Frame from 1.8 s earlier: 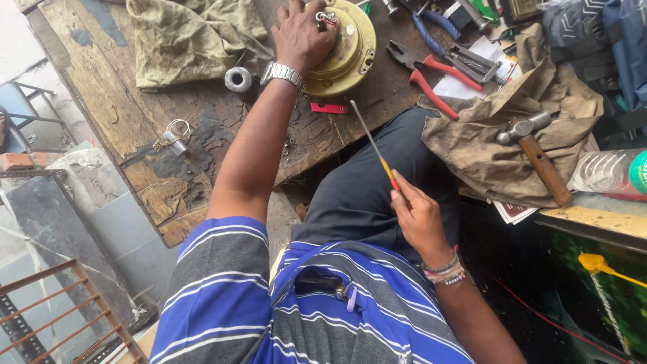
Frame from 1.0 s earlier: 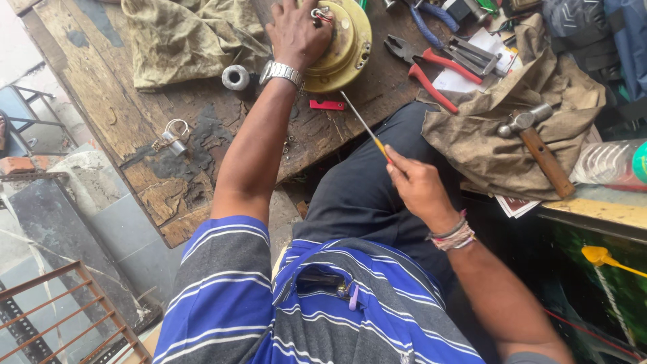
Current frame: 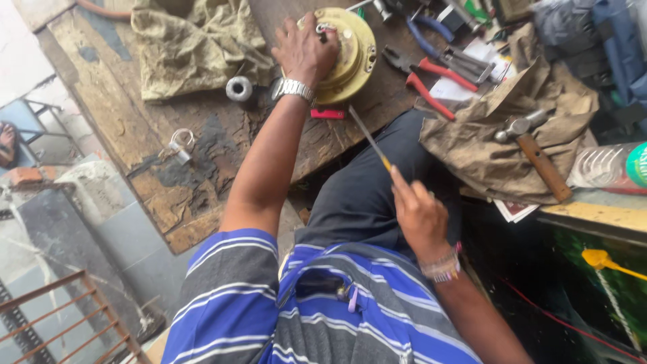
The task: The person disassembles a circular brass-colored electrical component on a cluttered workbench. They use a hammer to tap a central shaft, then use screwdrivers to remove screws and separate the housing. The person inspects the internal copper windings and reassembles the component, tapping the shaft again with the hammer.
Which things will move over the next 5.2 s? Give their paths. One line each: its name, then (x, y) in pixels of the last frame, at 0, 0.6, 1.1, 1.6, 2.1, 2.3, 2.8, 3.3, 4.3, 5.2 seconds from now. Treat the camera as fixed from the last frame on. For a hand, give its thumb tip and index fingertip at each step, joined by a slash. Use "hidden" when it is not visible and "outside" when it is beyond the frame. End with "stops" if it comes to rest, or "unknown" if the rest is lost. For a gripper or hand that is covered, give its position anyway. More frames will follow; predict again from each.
brass motor housing with shaft and copper windings: (336, 57) (338, 56) (337, 58) (356, 77) (350, 55) (349, 55) (348, 57) (348, 55) (344, 50) (346, 50)
red and yellow screwdriver: (387, 164) (382, 164) (378, 159) (329, 159) (397, 153) (400, 159) (400, 152) (390, 148) (388, 153) (381, 158)
left hand: (328, 31)/(309, 13) (343, 32)/(325, 13) (344, 32)/(326, 18) (365, 56)/(354, 38) (355, 35)/(345, 14) (354, 33)/(345, 14) (354, 36)/(345, 17) (351, 37)/(352, 13) (354, 31)/(348, 11) (353, 21)/(346, 8)
right hand: (394, 189)/(396, 168) (385, 190)/(387, 169) (382, 190)/(385, 168) (341, 182)/(336, 160) (400, 180)/(404, 161) (402, 183)/(405, 164) (404, 178)/(405, 157) (398, 170)/(394, 149) (402, 177)/(398, 157) (386, 185)/(388, 162)

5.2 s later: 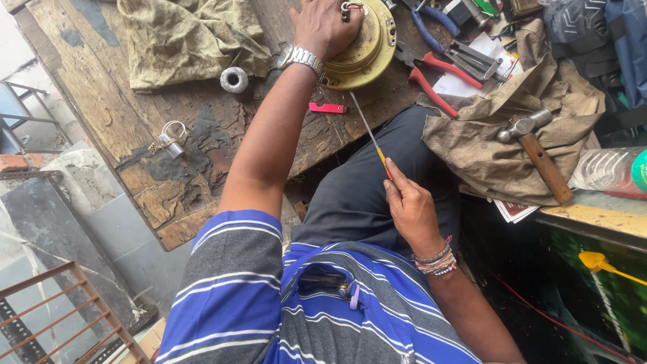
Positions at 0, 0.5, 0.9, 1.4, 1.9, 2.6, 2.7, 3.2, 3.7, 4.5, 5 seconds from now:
brass motor housing with shaft and copper windings: (353, 42) (354, 41) (355, 41) (355, 38) (362, 41) (352, 36) (352, 36) (352, 36) (352, 36) (352, 36) (338, 52)
red and yellow screwdriver: (381, 155) (382, 151) (378, 153) (379, 153) (382, 158) (383, 159) (387, 160) (426, 149) (427, 145) (429, 140) (427, 120)
left hand: (355, 10)/outside (354, 9)/outside (351, 5)/outside (351, 15)/outside (354, 35)/outside outside outside (329, 8)/(313, 6) outside outside/(256, 3) outside
right hand: (385, 182)/(387, 159) (385, 177)/(386, 151) (388, 164)/(386, 141) (380, 171)/(377, 149) (385, 182)/(388, 159) (385, 184)/(387, 163) (389, 185)/(392, 162) (435, 175)/(433, 152) (441, 169)/(434, 145) (439, 160)/(436, 140) (439, 142)/(434, 123)

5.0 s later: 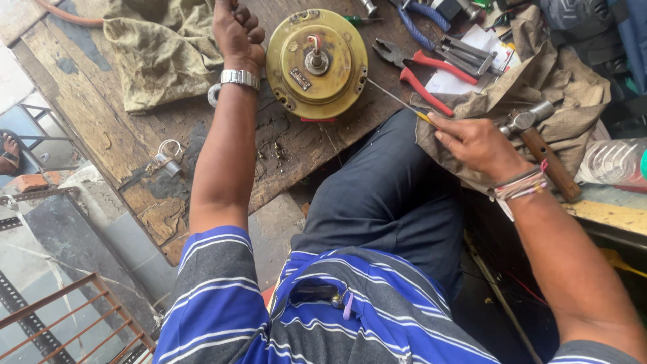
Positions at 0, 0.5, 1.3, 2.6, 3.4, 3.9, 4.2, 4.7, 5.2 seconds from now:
brass motor housing with shaft and copper windings: (316, 64) (316, 54) (327, 60) (225, 29) (323, 95) (341, 80) (343, 74) stops
round motor cover with pink ring: hidden hidden hidden (319, 58) (286, 24) stops
red and yellow screwdriver: (424, 117) (419, 95) (505, 71) (429, 10) stops
black-handled screwdriver: (234, 4) outside outside (387, 42) (394, 36) (417, 23) (406, 48) (386, 69) (382, 58)
left hand: outside/(232, 0) outside (335, 2)/outside (197, 8)/outside (295, 96)/(319, 86) (310, 65)/(327, 78) stops
right hand: (439, 138)/(432, 119) (439, 112)/(428, 98) (500, 98)/(511, 72) (358, 104)/(371, 65) (414, 58)/(409, 42) (364, 101)/(374, 74) (376, 82)/(372, 99) (392, 78)/(389, 69) (394, 71)/(390, 50)

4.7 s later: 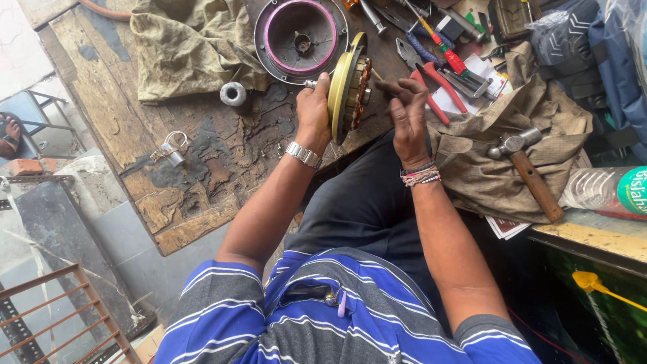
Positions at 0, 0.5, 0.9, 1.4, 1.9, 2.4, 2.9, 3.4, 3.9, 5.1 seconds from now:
brass motor housing with shaft and copper windings: (349, 88) (348, 89) (346, 87) (361, 81) (357, 88) stops
black-handled screwdriver: (390, 88) (387, 78) (473, 46) stops
left hand: (323, 73)/(336, 89) (323, 75)/(336, 90) (322, 75)/(333, 91) (358, 88)/(357, 54) (346, 74)/(356, 40) (359, 85)/(364, 43) (359, 85)/(364, 43) stops
right hand: (395, 96)/(393, 88) (397, 92)/(395, 73) (387, 91)/(412, 44) (351, 130)/(382, 59) (404, 85)/(379, 111) (417, 83)/(386, 105) (417, 82)/(386, 104) (416, 81)/(385, 103) (385, 91)/(372, 67) (392, 88)/(381, 72)

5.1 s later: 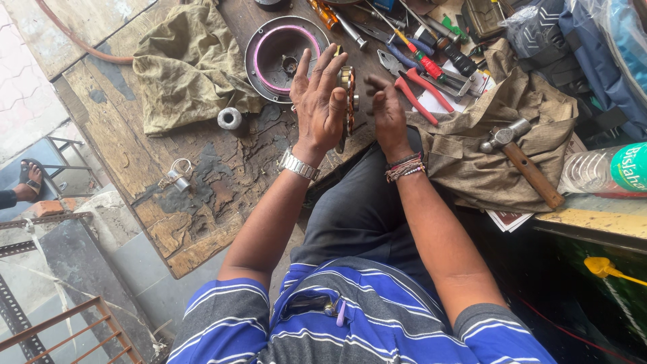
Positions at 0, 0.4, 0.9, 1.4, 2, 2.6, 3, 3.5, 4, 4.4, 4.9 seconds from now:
brass motor housing with shaft and copper windings: (346, 99) (345, 97) (344, 99) (343, 99) (343, 98) (342, 99) (370, 91) (346, 125) (286, 156) (318, 108) (331, 90)
left hand: (342, 92)/(341, 55) (339, 90)/(339, 54) (340, 89)/(341, 54) (339, 90)/(340, 55) (337, 87)/(338, 53) (331, 77)/(332, 46) (335, 94)/(309, 62) (298, 122)/(319, 107) (249, 156)/(260, 143) (300, 88)/(305, 89) (322, 44)/(313, 24)
right hand: (378, 95)/(368, 81) (378, 90)/(373, 86) (380, 87)/(372, 90) (380, 87)/(371, 90) (381, 87)/(369, 91) (361, 113)/(364, 79) (370, 115)/(389, 76) (394, 117)/(371, 107) (329, 80)/(335, 69) (388, 85)/(387, 73) (381, 85)/(382, 76)

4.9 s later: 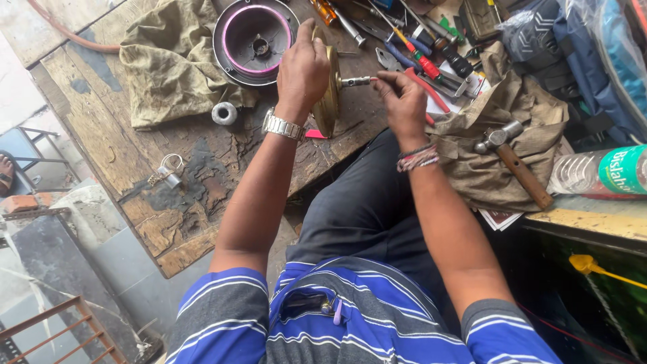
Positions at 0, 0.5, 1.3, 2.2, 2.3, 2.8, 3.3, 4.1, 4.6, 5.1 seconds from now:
brass motor housing with shaft and copper windings: (326, 86) (327, 83) (331, 83) (327, 84) (327, 84) (320, 87) (311, 94) (309, 92) (302, 88) (302, 87)
ball-peen hammer with wooden handle: (513, 162) (513, 162) (513, 162) (509, 160) (508, 160) (519, 122) (485, 83) (455, 64) (512, 73) (487, 83)
left hand: (318, 39)/(309, 18) (317, 38)/(307, 14) (318, 37)/(307, 8) (320, 43)/(306, 13) (319, 40)/(302, 8) (307, 49)/(293, 29) (289, 68)/(280, 46) (287, 66)/(281, 45) (294, 61)/(278, 39) (292, 61)/(278, 40)
right hand: (375, 83)/(377, 74) (378, 74)/(377, 67) (369, 88)/(371, 81) (496, 167)/(515, 148) (500, 175)/(518, 153) (506, 142)/(531, 114) (443, 106)/(427, 103) (437, 90)/(426, 91) (464, 105)/(446, 96) (422, 109)/(405, 114)

